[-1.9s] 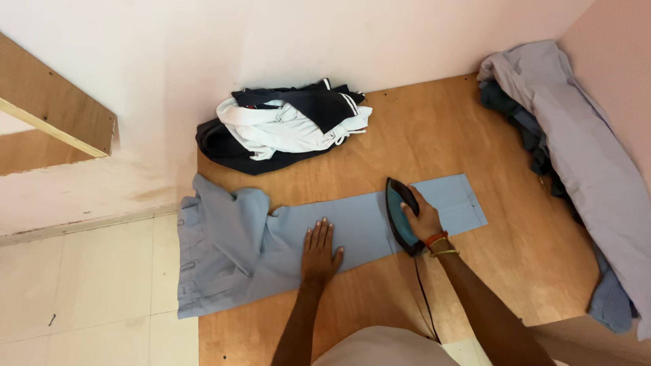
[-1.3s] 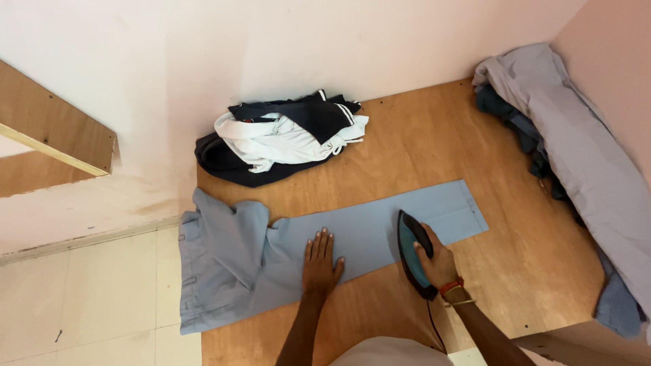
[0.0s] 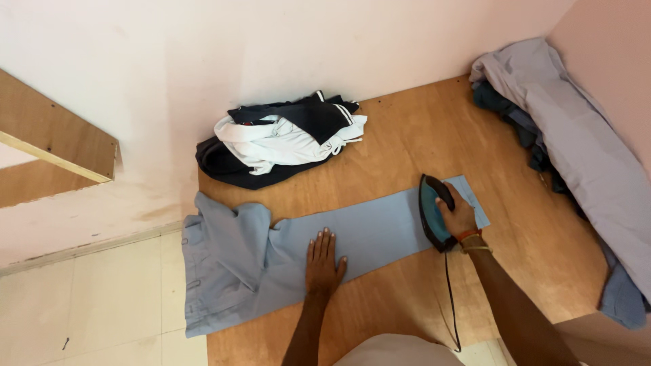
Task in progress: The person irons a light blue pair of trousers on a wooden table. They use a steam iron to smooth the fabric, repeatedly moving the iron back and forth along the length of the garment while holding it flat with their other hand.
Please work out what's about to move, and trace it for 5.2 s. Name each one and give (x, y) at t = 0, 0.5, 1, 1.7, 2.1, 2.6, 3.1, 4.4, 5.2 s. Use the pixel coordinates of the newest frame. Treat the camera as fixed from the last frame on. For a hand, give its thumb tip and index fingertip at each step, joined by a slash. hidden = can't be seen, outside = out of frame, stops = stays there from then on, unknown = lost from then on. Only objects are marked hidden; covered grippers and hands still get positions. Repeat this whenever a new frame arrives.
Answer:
black and teal iron: (437, 212) (459, 242) (454, 206) (441, 240) (419, 208) (410, 253) (357, 215) (335, 239) (332, 235)
left hand: (344, 257)/(332, 234) (345, 258)/(332, 235) (344, 259)/(332, 235) (343, 259)/(331, 235) (344, 257)/(332, 233) (316, 251)/(301, 233) stops
right hand: (437, 199)/(447, 182) (460, 231)/(470, 212) (457, 191)/(468, 175) (440, 231)/(441, 208) (417, 196)/(425, 180) (406, 245)/(401, 226) (349, 200)/(349, 184) (326, 229)/(328, 211) (326, 229)/(326, 208)

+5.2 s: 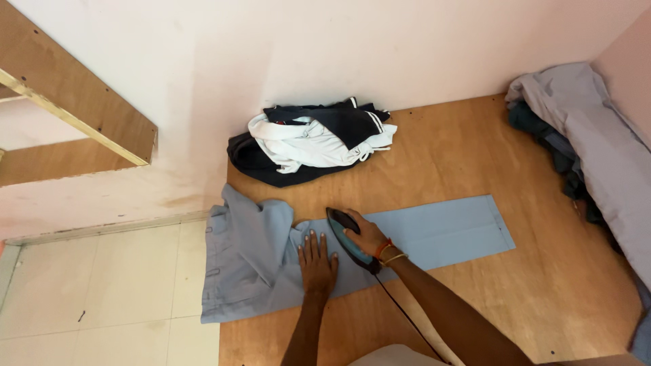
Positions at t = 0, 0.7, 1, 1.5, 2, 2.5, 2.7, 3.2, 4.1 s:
black and teal iron: (351, 239) (378, 266) (360, 246) (375, 259) (365, 235) (391, 255) (383, 238) (398, 261) (395, 254)
right hand: (347, 232)/(348, 212) (381, 271)/(382, 244) (362, 249)/(363, 224) (381, 263)/(381, 237) (367, 235)/(367, 211) (396, 258)/(400, 233) (387, 238)/(390, 215) (401, 262)/(403, 237) (398, 255)/(402, 230)

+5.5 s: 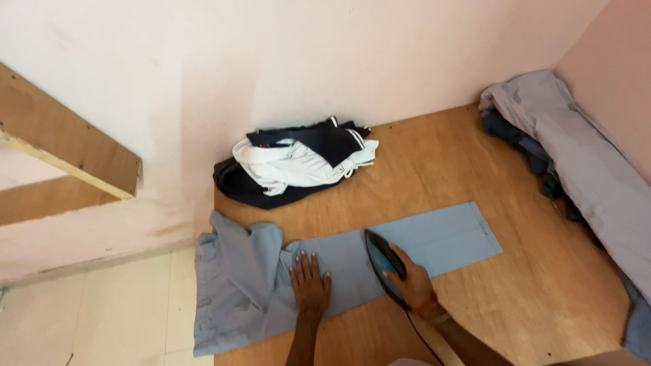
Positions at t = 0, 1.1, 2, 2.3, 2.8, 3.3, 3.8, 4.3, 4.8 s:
black and teal iron: (388, 267) (402, 240) (439, 238) (412, 254) (364, 246) (444, 231) (420, 233) (368, 250) (454, 224)
left hand: (328, 272)/(311, 253) (327, 272)/(312, 253) (327, 271)/(311, 252) (327, 271)/(311, 252) (328, 271)/(311, 252) (327, 271)/(311, 251) (333, 262)/(317, 244) (338, 260)/(321, 238) (338, 261)/(318, 238)
right hand: (384, 270)/(392, 242) (405, 231)/(408, 215) (445, 227)/(449, 212) (416, 248)/(417, 231) (363, 239)/(364, 222) (450, 219)/(455, 204) (425, 223)/(430, 211) (368, 244)/(368, 225) (459, 211)/(468, 198)

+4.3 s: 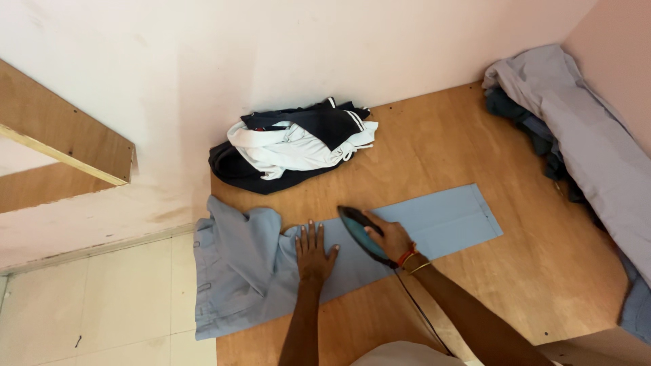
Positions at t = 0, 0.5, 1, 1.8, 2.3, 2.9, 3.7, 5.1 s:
black and teal iron: (366, 235) (454, 207) (396, 224) (437, 211) (435, 214) (369, 227) (447, 209) (460, 214)
right hand: (367, 229)/(366, 210) (459, 195)/(468, 181) (400, 214)/(404, 201) (442, 200)/(448, 187) (439, 207)/(444, 192) (367, 221)/(371, 203) (451, 198)/(457, 186) (467, 205)/(476, 192)

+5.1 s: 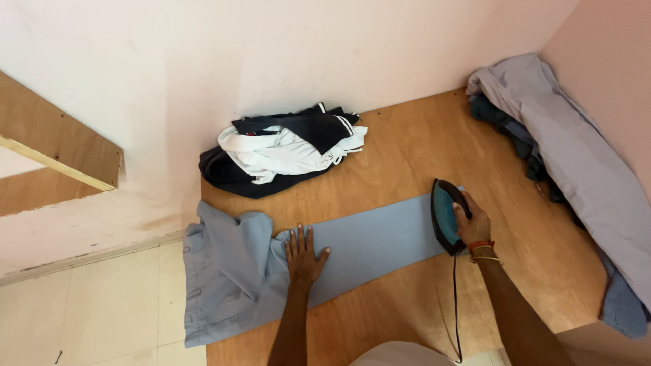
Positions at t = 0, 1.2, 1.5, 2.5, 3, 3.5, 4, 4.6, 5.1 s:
black and teal iron: (449, 216) (384, 262) (382, 255) (399, 274) (375, 223) (406, 267) (397, 235) (404, 236) (413, 232)
left hand: (328, 249)/(307, 227) (330, 261)/(312, 239) stops
right hand: (455, 206)/(463, 194) (385, 260)/(388, 237) (382, 251)/(385, 228) (401, 273)/(405, 249) (373, 215)/(379, 196) (408, 262)/(414, 239) (398, 228)/(403, 209) (404, 228)/(410, 208) (414, 224)/(422, 207)

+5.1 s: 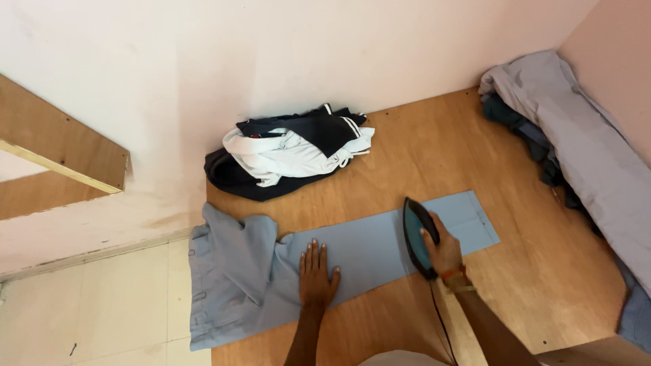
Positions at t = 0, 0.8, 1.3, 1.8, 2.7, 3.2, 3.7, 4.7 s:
black and teal iron: (421, 237) (446, 269) (438, 213) (453, 252) (444, 205) (449, 264) (410, 234) (400, 263)
right hand: (422, 229)/(431, 211) (450, 262)/(459, 243) (440, 203)/(450, 187) (455, 246)/(465, 228) (446, 194)/(455, 179) (453, 259)/(458, 237) (411, 227)/(417, 208) (400, 257)/(406, 236)

